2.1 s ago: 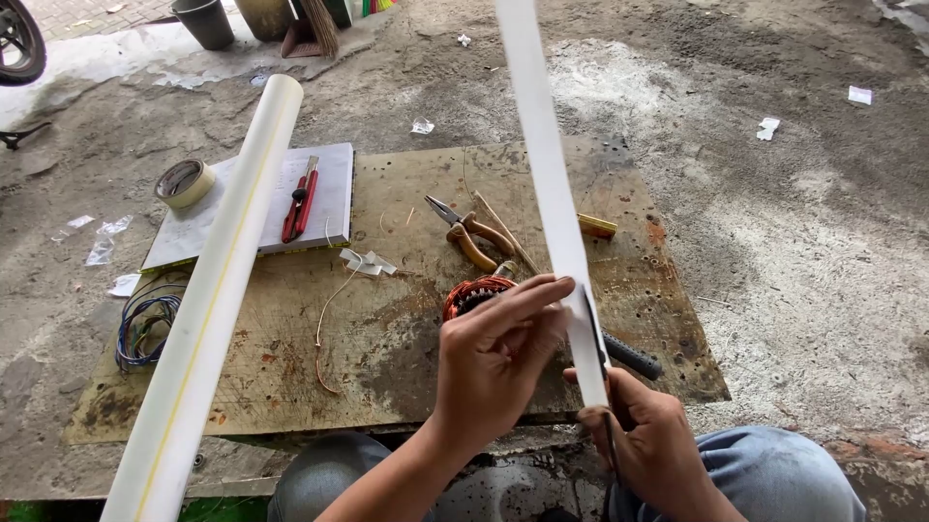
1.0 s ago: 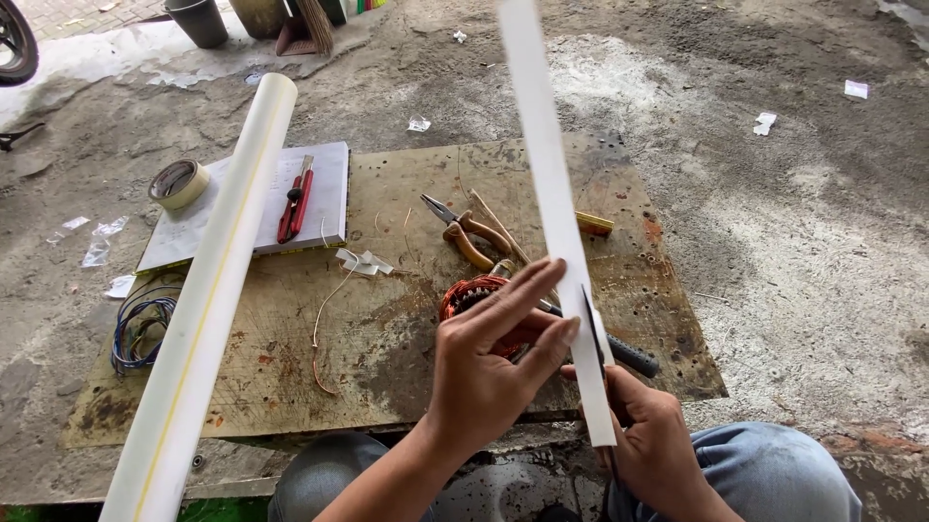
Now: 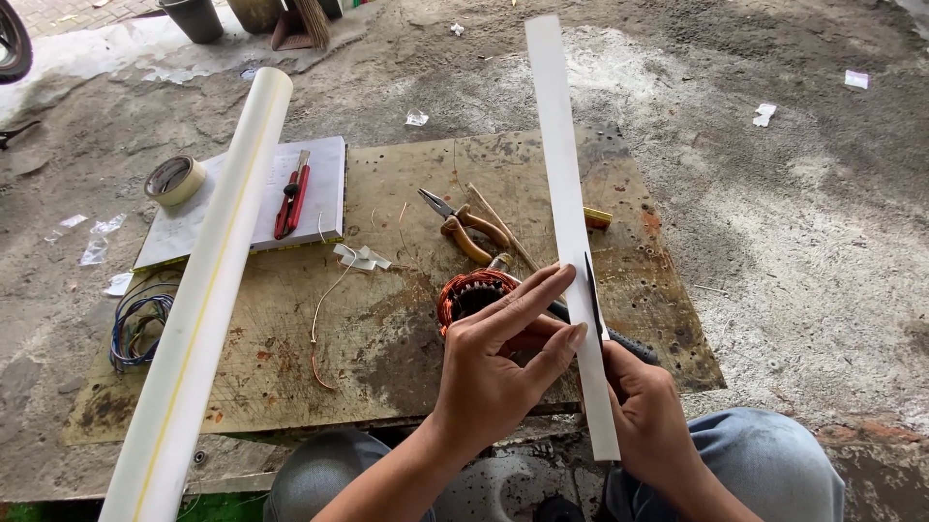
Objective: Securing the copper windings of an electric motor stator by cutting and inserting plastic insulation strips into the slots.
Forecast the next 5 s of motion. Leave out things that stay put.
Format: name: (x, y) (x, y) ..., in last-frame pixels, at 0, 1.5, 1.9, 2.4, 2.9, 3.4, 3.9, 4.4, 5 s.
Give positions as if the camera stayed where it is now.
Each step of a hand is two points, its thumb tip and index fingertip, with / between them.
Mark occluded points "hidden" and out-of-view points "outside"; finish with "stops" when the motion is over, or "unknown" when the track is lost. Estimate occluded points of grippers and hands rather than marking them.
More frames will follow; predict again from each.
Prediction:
white plastic insulation strip: (572, 244) (549, 294) (559, 301) (575, 321) (547, 332) (560, 346) (572, 356) (577, 359) (581, 363)
scissors with orange-wrapped handles: (602, 336) (578, 341) (584, 337) (593, 336) (574, 351) (579, 337) (586, 334) (592, 335) (596, 339)
left hand: (580, 340)/(568, 274) (553, 317)/(538, 268) (560, 324)/(547, 273) (576, 339)/(566, 287) (524, 296)/(517, 260) (542, 311)/(530, 268) (560, 324)/(549, 279) (563, 330)/(554, 284) (569, 333)/(561, 285)
right hand: (582, 372)/(570, 367) (569, 375)/(547, 360) (571, 372)/(554, 359) (576, 367)/(566, 367) (566, 380)/(566, 391) (562, 383)/(541, 363) (566, 380)/(554, 359) (575, 377)/(568, 385) (579, 373)/(554, 355)

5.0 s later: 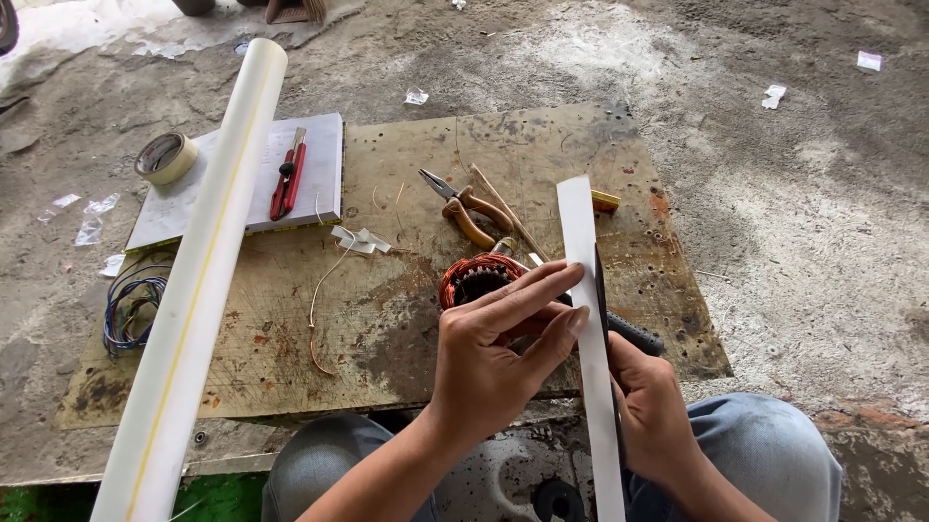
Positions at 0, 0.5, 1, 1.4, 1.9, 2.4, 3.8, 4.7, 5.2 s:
white plastic insulation strip: (594, 352) (599, 356) (600, 362) (606, 366) (593, 370) (601, 376) (468, 226) (503, 181) (441, 167)
scissors with orange-wrapped handles: (605, 326) (611, 321) (616, 320) (621, 315) (603, 313) (610, 310) (598, 307) (632, 325) (651, 235)
left hand: (581, 321)/(574, 272) (589, 327)/(584, 279) (592, 336)/(591, 286) (601, 343)/(605, 297) (582, 325)/(575, 261) (590, 336)/(584, 269) (455, 222)/(385, 159) (533, 269)/(521, 232) (482, 253)/(427, 186)
right hand: (587, 361)/(560, 342) (586, 360)/(572, 366) (593, 346)/(570, 340) (593, 344)/(576, 339) (585, 350)/(567, 341) (586, 351)/(572, 344) (567, 350)/(568, 314) (572, 340)/(574, 315) (638, 273)/(651, 260)

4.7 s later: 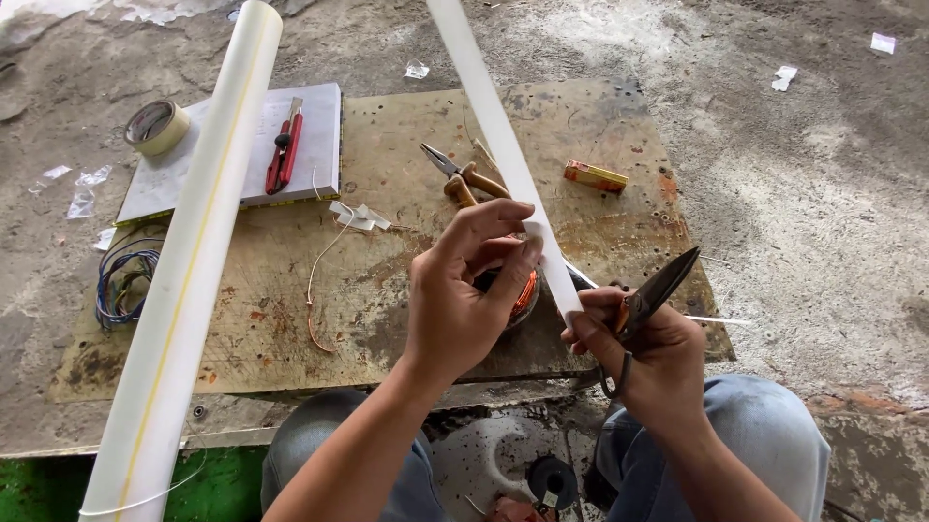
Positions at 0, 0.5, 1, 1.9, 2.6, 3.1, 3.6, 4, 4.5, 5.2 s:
white plastic insulation strip: (508, 160) (443, 142) (651, 205) (666, 170) (498, 158) (518, 157) (600, 159) (561, 164) (581, 166) (572, 152)
scissors with orange-wrapped handles: (636, 312) (658, 219) (589, 223) stops
motor stator with copper windings: (508, 287) (508, 287) (508, 287) (508, 287) (508, 287) (508, 287) (498, 272) (495, 275) (492, 277) (499, 280)
left hand: (537, 253)/(526, 214) (484, 235)/(429, 163) (492, 249)/(504, 232) (461, 208)/(473, 194) (519, 192)/(525, 182) (484, 186)/(507, 185) (509, 209)/(531, 223) (497, 216)/(523, 219) (507, 238)/(517, 219) (518, 224)/(525, 218)
right hand: (574, 326)/(577, 301) (643, 258)/(657, 245) (621, 227)/(571, 201) (666, 171)/(660, 161) (535, 237)/(535, 194) (574, 253)/(563, 242) (543, 251)/(556, 236) (538, 250)/(545, 227) (540, 258)/(545, 238) (546, 249)/(542, 229)

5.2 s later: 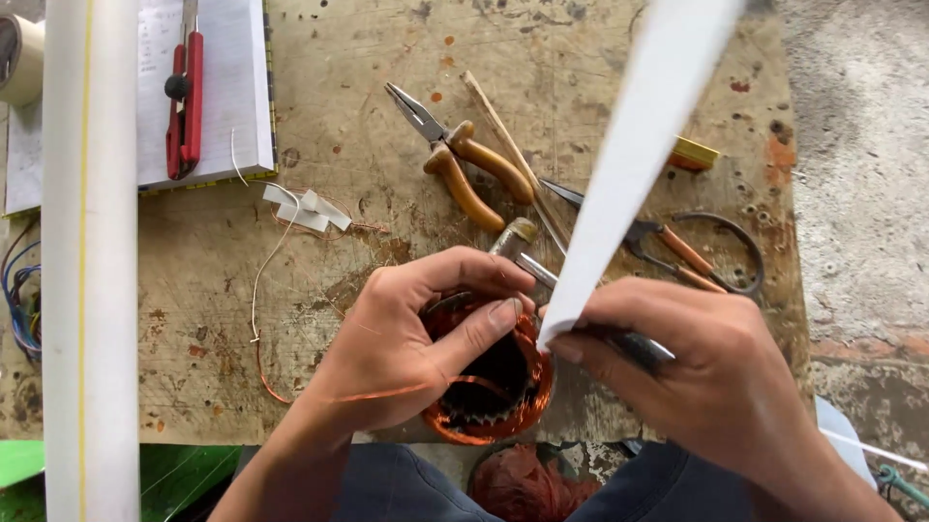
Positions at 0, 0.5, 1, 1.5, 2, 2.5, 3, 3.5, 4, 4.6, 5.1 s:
white plastic insulation strip: (627, 167) (542, 160) (532, 172) (456, 188) (413, 231) (342, 220) (352, 231) (704, 193) (741, 249) (580, 346) (493, 334)
motor stator with copper windings: (486, 374) (482, 374) (481, 369) (476, 374) (476, 374) (476, 374) (476, 374) (461, 389) (454, 388) (453, 392) (461, 384)
left hand: (517, 311)/(530, 289) (520, 298)/(526, 279) (502, 306)/(513, 270) (447, 292)/(465, 257) (432, 303)/(428, 270) (447, 312)/(443, 279) (448, 311)/(450, 272) (393, 353)/(443, 285) (497, 491)/(360, 303) (462, 491)/(399, 304) (461, 460)/(405, 303)
right hand: (561, 350)/(557, 313) (549, 338)/(546, 303) (533, 356)/(543, 319) (528, 347)/(535, 316) (549, 338)/(548, 318) (571, 321)/(551, 298) (525, 354)/(523, 326) (669, 312)/(669, 275) (706, 293)/(706, 309) (540, 439)/(504, 438) (495, 492)/(475, 454)

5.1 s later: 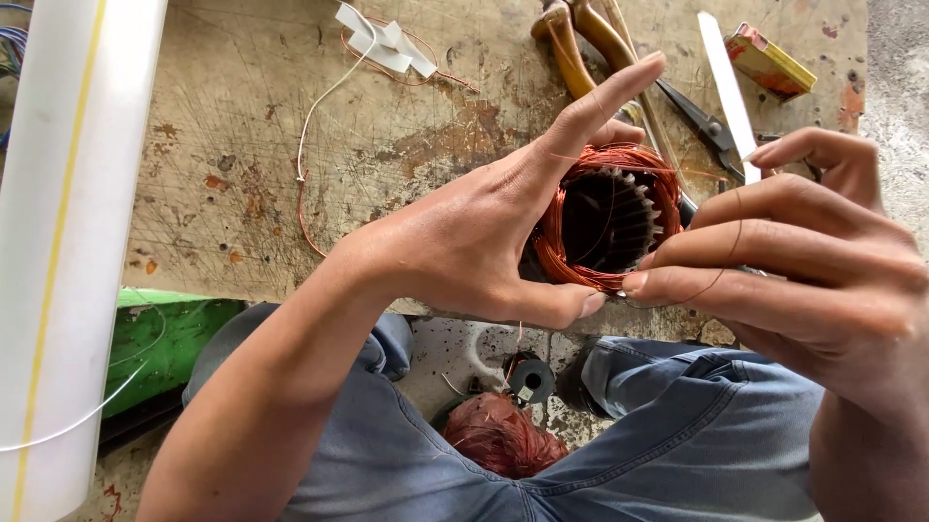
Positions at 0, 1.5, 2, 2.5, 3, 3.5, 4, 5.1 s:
white plastic insulation strip: (734, 116) (763, 120) (791, 72) (723, 102) (630, 18) (589, 44) (579, 36) (411, 84)
motor stator with copper windings: (607, 220) (614, 220) (627, 226) (620, 230) (634, 232) stops
left hand: (596, 300)/(640, 66) (618, 316)/(656, 68) (652, 305)/(701, 56) (641, 311)/(664, 68) (715, 327)/(571, 145) (594, 97)/(622, 73) (659, 131)/(644, 126) (636, 166)/(647, 138)
right hand: (686, 301)/(631, 284) (685, 315)/(618, 288) (670, 311)/(663, 285) (681, 286)/(671, 247) (738, 270)/(723, 203) (705, 217)/(706, 215) (698, 209)/(694, 200) (674, 167)/(676, 158)

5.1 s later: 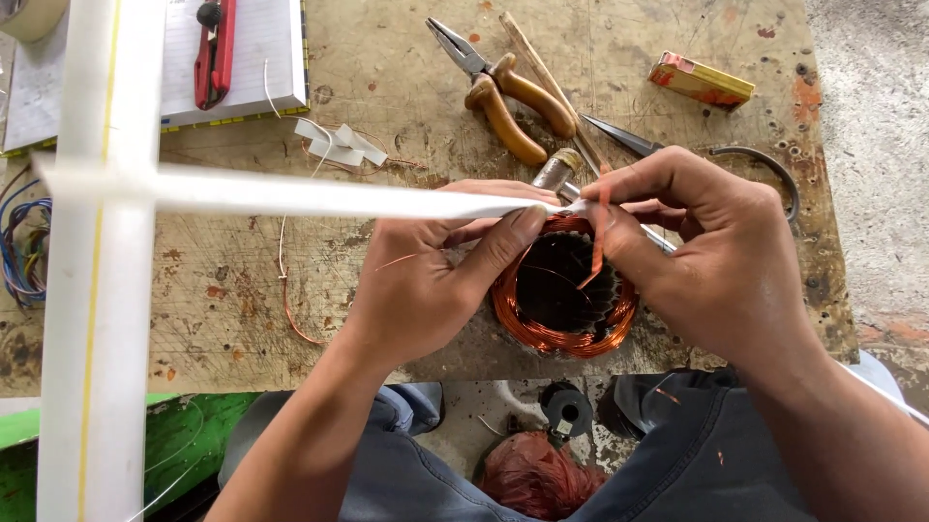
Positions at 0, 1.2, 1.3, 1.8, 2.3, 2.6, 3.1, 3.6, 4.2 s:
white plastic insulation strip: (327, 199) (323, 294) (322, 301) (368, 350) (369, 394) (395, 399) (427, 348) (453, 391) (450, 366)
left hand: (537, 230)/(549, 200) (511, 229)/(527, 202) (510, 227)/(526, 200) (497, 248)/(511, 221) (476, 274)/(487, 241) (468, 294)/(486, 266) (388, 295)/(452, 224) (541, 225)/(564, 197) (530, 240)/(520, 226)
right hand: (593, 214)/(592, 206) (593, 207)/(584, 201) (589, 214)/(571, 193) (588, 215)/(572, 210) (583, 221)/(573, 216) (589, 214)/(575, 209) (585, 226)/(569, 208) (595, 233)/(573, 203) (604, 222)/(598, 204)

